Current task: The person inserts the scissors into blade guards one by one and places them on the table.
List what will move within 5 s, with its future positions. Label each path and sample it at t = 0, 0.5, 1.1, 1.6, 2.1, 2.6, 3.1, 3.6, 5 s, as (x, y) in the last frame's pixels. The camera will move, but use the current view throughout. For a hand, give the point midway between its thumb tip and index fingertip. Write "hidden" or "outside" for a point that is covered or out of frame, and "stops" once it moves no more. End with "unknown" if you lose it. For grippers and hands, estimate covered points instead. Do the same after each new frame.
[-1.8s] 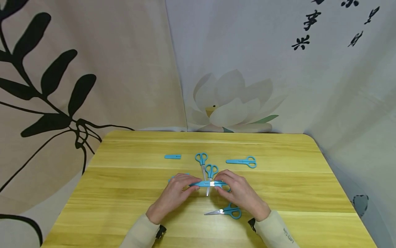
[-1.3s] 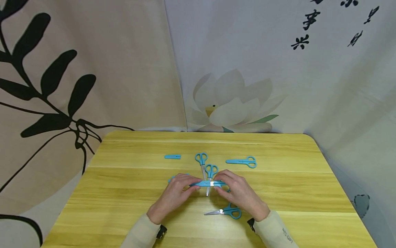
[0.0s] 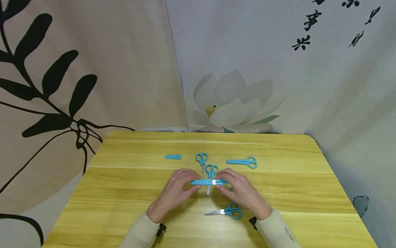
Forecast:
blue-handled scissors: (216, 183) (216, 183) (215, 183) (215, 183) (214, 182) (214, 182) (214, 182) (213, 182) (224, 180)
blue plastic blade guard: (201, 183) (202, 183) (202, 183) (202, 183) (202, 182) (202, 182) (203, 182) (203, 182) (215, 180)
right hand: (211, 184) (212, 185) (212, 185) (210, 184) (209, 183) (210, 184) (210, 184) (210, 184) (222, 182)

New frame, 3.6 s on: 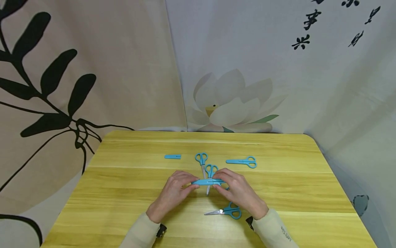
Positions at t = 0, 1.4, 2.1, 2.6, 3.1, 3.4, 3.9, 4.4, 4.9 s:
blue-handled scissors: (213, 182) (224, 179) (239, 175) (243, 175) stops
blue plastic blade guard: (203, 182) (214, 179) (229, 175) (234, 174) (234, 177) stops
left hand: (196, 184) (195, 179) (186, 178) (185, 178) (185, 178) (185, 178) (186, 178) (182, 178) (178, 178)
right hand: (209, 183) (222, 181) (237, 177) (241, 177) (240, 178) (241, 177) (242, 178) (244, 174) (235, 181)

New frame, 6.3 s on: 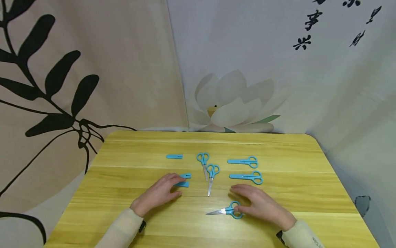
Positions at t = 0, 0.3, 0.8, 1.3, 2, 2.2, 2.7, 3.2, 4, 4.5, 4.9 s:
blue-handled scissors: (226, 211) (226, 211) (226, 211) (227, 210) (227, 204) (228, 201) (228, 198) (228, 194) (225, 190) stops
blue plastic blade guard: (182, 185) (182, 185) (182, 185) (182, 185) (182, 186) (182, 188) (183, 189) (185, 188) (191, 186) stops
left hand: (180, 187) (180, 187) (181, 187) (180, 187) (181, 187) (182, 188) (181, 189) (184, 187) (190, 186) stops
right hand: (228, 198) (225, 206) (222, 211) (223, 211) (225, 204) (225, 201) (226, 199) (224, 195) (221, 190) (219, 189) (218, 189)

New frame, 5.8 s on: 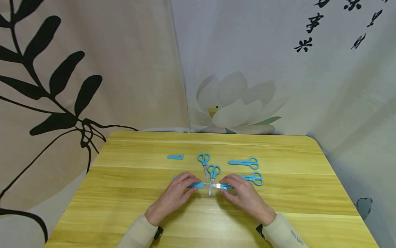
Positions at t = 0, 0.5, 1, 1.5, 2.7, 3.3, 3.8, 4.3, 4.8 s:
blue plastic blade guard: (196, 185) (197, 185) (199, 184) (200, 183) stops

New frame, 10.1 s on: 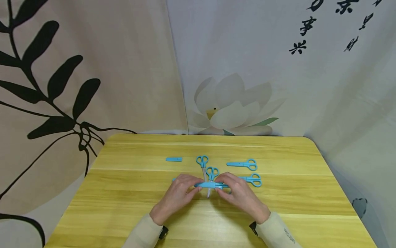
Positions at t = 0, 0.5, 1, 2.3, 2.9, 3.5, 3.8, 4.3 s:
blue-handled scissors: (215, 185) (216, 187) (224, 187) (250, 194) stops
blue plastic blade guard: (205, 185) (204, 187) (213, 186) (240, 192) stops
left hand: (200, 186) (201, 188) (201, 187) (187, 182) unknown
right hand: (211, 187) (212, 189) (221, 188) (247, 195) (246, 196) (246, 197) (248, 195) (248, 183)

